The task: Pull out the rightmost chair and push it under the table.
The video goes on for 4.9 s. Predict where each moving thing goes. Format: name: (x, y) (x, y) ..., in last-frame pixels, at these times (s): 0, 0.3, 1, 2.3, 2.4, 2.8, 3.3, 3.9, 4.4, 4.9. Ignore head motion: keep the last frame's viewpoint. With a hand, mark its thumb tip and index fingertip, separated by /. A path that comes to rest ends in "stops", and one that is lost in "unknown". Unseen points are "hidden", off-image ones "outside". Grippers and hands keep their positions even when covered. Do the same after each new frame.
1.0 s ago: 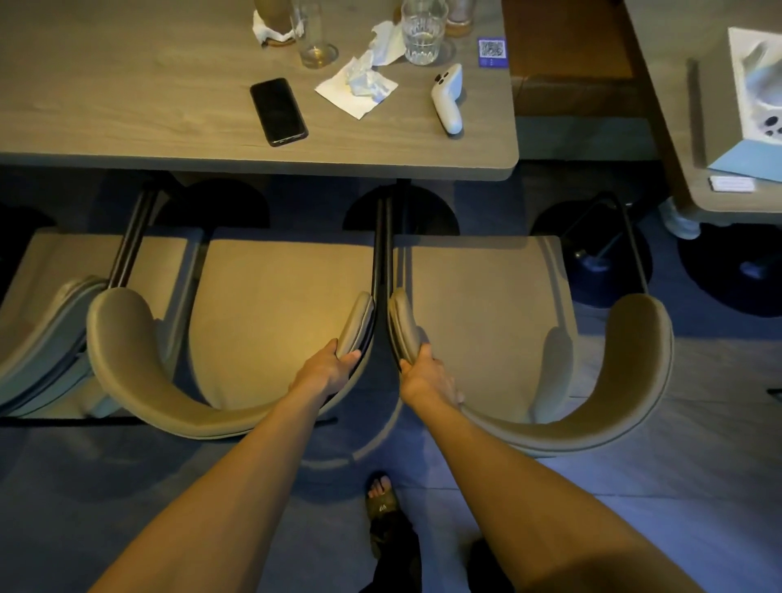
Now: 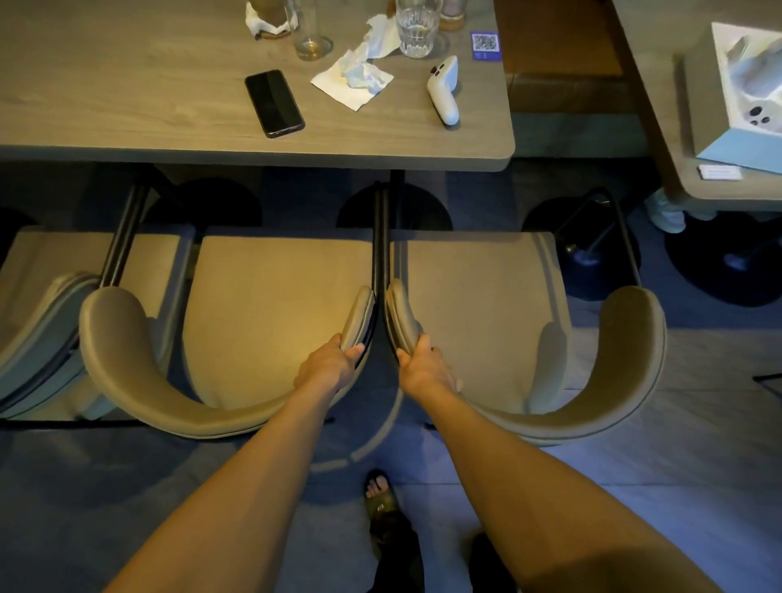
beige padded chair with curved backrest: (501, 336) (503, 337) (509, 334) (516, 330) stops
beige padded chair with curved backrest: (259, 333) (255, 333) (253, 331) (175, 329) (177, 328) (178, 330) stops
beige padded chair with curved backrest: (51, 318) (51, 318) (51, 318) outside outside outside outside stops
left hand: (359, 339)/(335, 334) (359, 341)/(335, 336) (333, 370)/(326, 376) (52, 355)/(52, 337) (48, 352)/(50, 335) (51, 357)/(56, 345) (51, 370)/(62, 343) (49, 367)/(57, 340) (47, 368)/(56, 349) (42, 372)/(30, 351)
right hand: (406, 346)/(417, 349) (402, 347)/(415, 346) (395, 360)/(432, 336) (94, 369)/(134, 354) (95, 370)/(135, 355) (97, 370)/(137, 352) (94, 372)/(132, 347) (92, 374)/(128, 352) stops

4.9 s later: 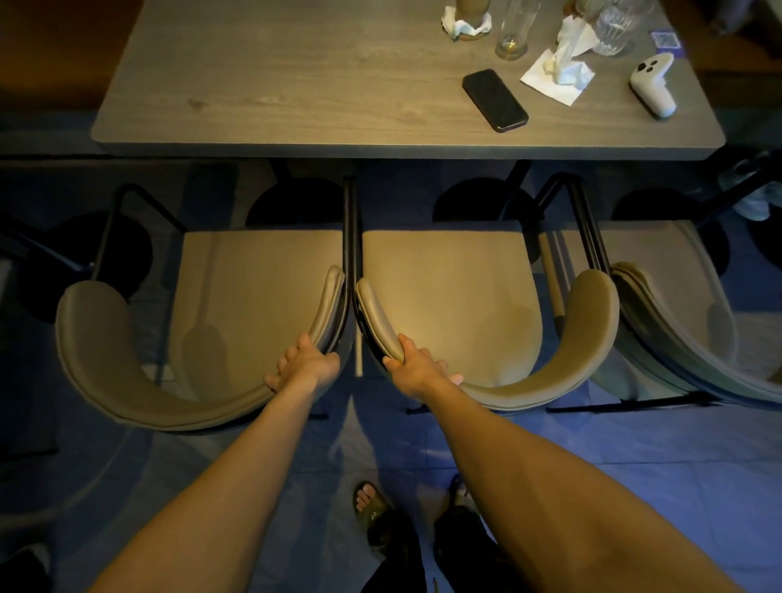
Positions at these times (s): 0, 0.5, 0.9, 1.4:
beige padded chair with curved backrest: (462, 315) (489, 320) (507, 318) (513, 320)
left hand: (333, 353)/(302, 336) (465, 360)/(434, 333) (531, 395)/(502, 379) (528, 396)/(504, 382)
right hand: (386, 353)/(399, 334) (607, 334)/(609, 324) (659, 343)/(670, 315) (688, 334)/(672, 327)

